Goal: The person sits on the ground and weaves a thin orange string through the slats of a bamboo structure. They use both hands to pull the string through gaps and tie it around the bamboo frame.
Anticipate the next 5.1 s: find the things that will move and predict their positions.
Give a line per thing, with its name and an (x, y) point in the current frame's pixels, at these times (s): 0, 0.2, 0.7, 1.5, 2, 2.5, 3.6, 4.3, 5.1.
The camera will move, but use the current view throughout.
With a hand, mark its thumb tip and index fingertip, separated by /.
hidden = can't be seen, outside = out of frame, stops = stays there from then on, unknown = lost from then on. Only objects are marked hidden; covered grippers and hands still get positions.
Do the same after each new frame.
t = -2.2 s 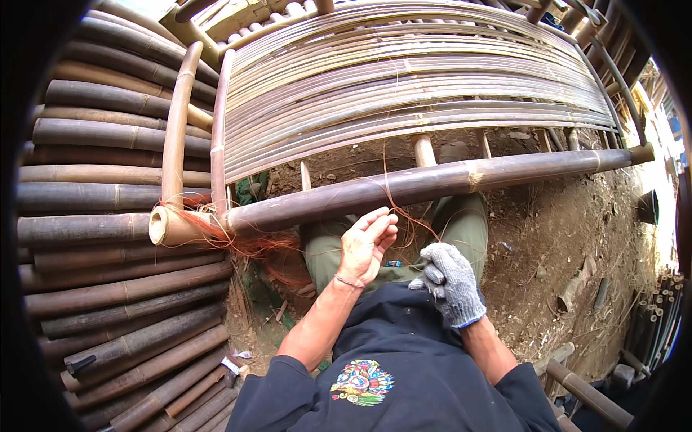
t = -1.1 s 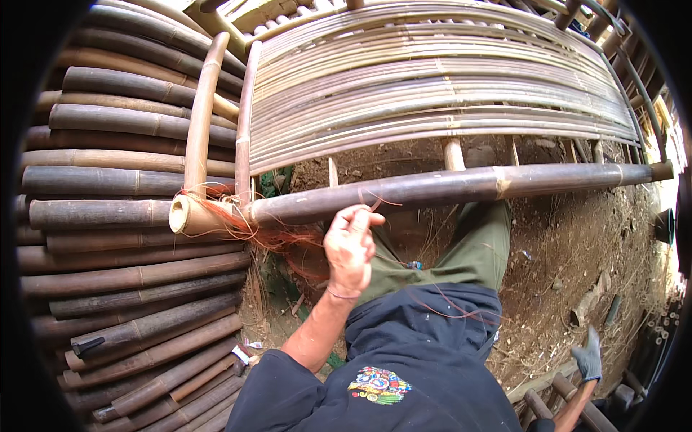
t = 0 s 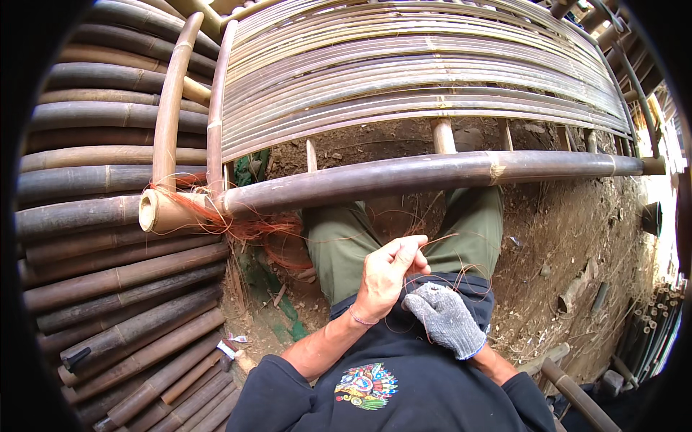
thin orange string: (443, 272) (443, 273) (423, 278) (379, 286) (325, 146) (320, 167) (308, 170) (313, 171) (317, 171)
left hand: (412, 245)/(422, 239) (410, 242)/(424, 238) (402, 247)/(401, 257) (329, 240)/(333, 250) (291, 155)/(288, 158) (315, 167)/(313, 174) (305, 173)/(302, 172) (309, 172)/(313, 177) (312, 175)/(316, 171)
right hand: (412, 307)/(410, 305) (407, 310)/(408, 307) (487, 274)/(532, 225) (489, 240)/(492, 191) (364, 162)/(364, 137) (331, 172)/(336, 169) (318, 175)/(314, 167) (323, 178)/(319, 164) (323, 178)/(327, 175)

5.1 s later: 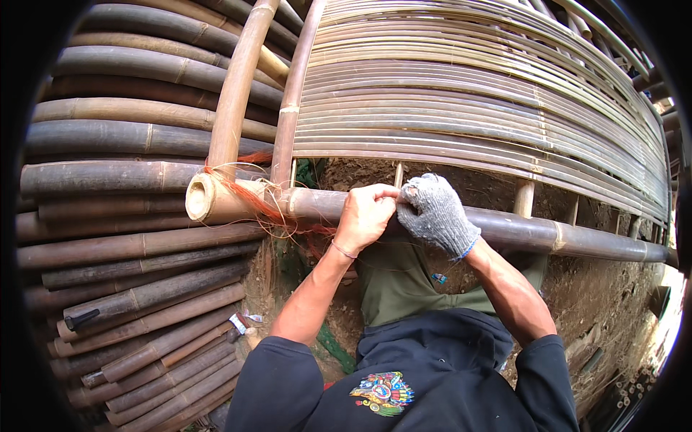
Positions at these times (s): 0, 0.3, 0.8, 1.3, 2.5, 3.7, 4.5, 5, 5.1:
thin orange string: (399, 195) (399, 193) (395, 187) (397, 193) (502, 262) (484, 282) (440, 324) (464, 321) (460, 320)
left hand: (394, 199)/(397, 194) (396, 201)/(393, 198) (388, 189)/(381, 185) (391, 193)/(389, 197) (489, 378)/(483, 376) (489, 370)/(471, 368) (440, 316)/(441, 316) (454, 324)/(459, 306) (447, 324)/(452, 307)
right hand: (404, 205)/(408, 202) (406, 188)/(404, 186) (398, 195)/(398, 189) (407, 192)/(404, 183) (554, 304)/(542, 272) (510, 377)/(511, 354) (567, 331)/(584, 317) (460, 335)/(463, 321) (457, 327)/(460, 320)

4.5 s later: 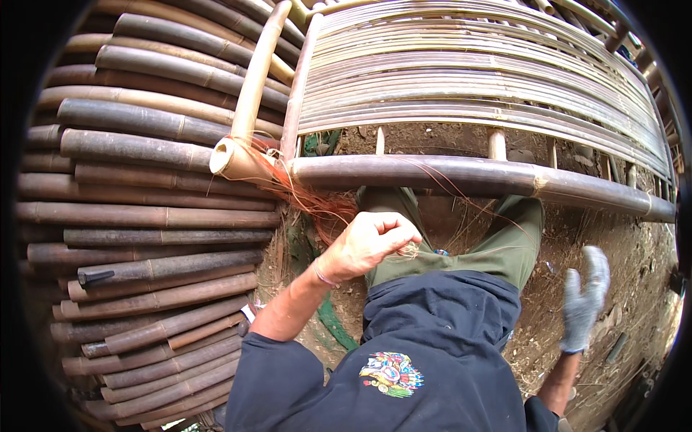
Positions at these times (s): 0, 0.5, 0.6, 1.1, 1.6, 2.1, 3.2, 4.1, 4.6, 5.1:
thin orange string: (416, 246) (439, 238) (436, 241) (420, 219) (390, 191) (429, 217) (387, 207) (398, 236) (394, 233) (389, 228)
left hand: (413, 234)/(417, 240) (427, 239)/(429, 220) (421, 241)/(421, 220) (325, 202)/(333, 192) (352, 203)/(364, 191) (341, 181)/(341, 176) (378, 186)/(381, 223) (391, 234)/(391, 229) (384, 232)/(390, 227) (374, 239)/(372, 223)
right hand: (576, 279)/(589, 256) (438, 256)/(439, 241) (437, 253)/(439, 245) (549, 232)/(550, 233) (420, 251)/(423, 210) (559, 247)/(546, 247) (388, 229)/(395, 207) (404, 244)/(406, 237) (412, 240)/(411, 211) (402, 240)/(402, 228)

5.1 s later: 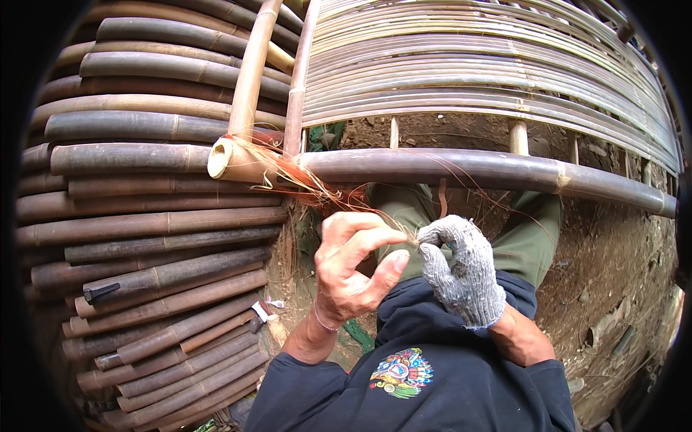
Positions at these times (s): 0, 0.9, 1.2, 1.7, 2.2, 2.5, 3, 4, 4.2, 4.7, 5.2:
thin orange string: (414, 238) (427, 235) (421, 242) (420, 253) (425, 244) (421, 246) (412, 223) (487, 240) (499, 203) (531, 191) (443, 238)
bundle of orange strings: (294, 175) (294, 175) (294, 175) (294, 175) (294, 175) (294, 175) (294, 175) (360, 204) (347, 158) (327, 110) (309, 164)
left hand: (400, 252)/(398, 235) (409, 249)/(408, 247) (413, 254)/(412, 249) (412, 264)/(410, 262) (412, 253)/(409, 255) (415, 260)/(410, 258) (380, 227)/(376, 206) (336, 174)/(320, 172) (269, 113)/(258, 121) (269, 64)/(251, 74) (244, 92)/(228, 97)
right hand: (427, 248)/(428, 237) (434, 265)/(437, 249) (428, 259)/(427, 243) (429, 272)/(426, 257) (445, 259)/(442, 241) (434, 261)/(429, 246) (452, 245)/(451, 240) (619, 281)/(618, 283) (625, 284)/(621, 289) (656, 296)/(659, 272) (607, 369)/(608, 369)

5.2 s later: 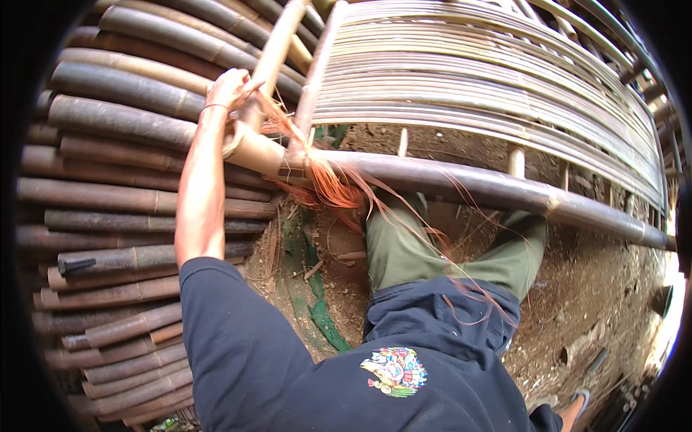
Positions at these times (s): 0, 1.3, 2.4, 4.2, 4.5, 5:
thin orange string: (438, 248) (369, 200) (322, 204) (401, 200) (383, 206) (288, 160)
bundle of orange strings: (314, 162) (273, 134) (226, 129) (265, 158) (260, 172) (263, 180)
left hand: (262, 79)/(245, 82) (282, 153)/(275, 152) (198, 44)/(191, 45) (246, 155)/(245, 150) (244, 159)/(244, 153) (242, 159)/(256, 155)
right hand: (583, 387)/(584, 387) (364, 136)/(363, 114) (200, 11)/(205, 34) (662, 227)/(662, 220) (619, 271)/(620, 271) (303, 142)/(299, 128)

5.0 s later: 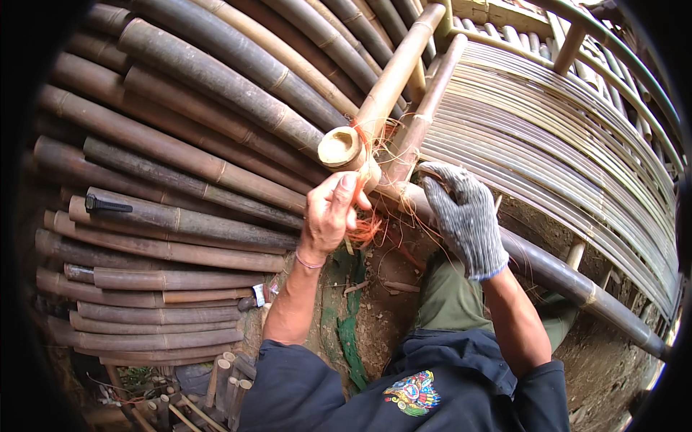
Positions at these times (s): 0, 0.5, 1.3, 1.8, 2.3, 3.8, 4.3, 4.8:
thin orange string: (405, 200) (398, 204) (491, 256) (475, 280) (487, 280) (547, 292) (528, 304) (476, 290)
bundle of orange strings: (365, 205) (378, 206) (379, 209) (383, 204) (386, 211) (375, 213) (351, 203) (357, 203)
left hand: (355, 179)/(365, 177) (371, 193)/(377, 181) (360, 167)/(360, 177) (345, 160)/(347, 166) (358, 153)/(364, 160) (351, 132)/(338, 136) (320, 125)/(313, 119) (350, 124)/(341, 120)
right hand: (429, 189)/(428, 173) (403, 184)/(401, 180) (611, 351)/(616, 333) (601, 408)/(598, 407) (623, 397)/(626, 391) (650, 358)/(651, 352) unknown

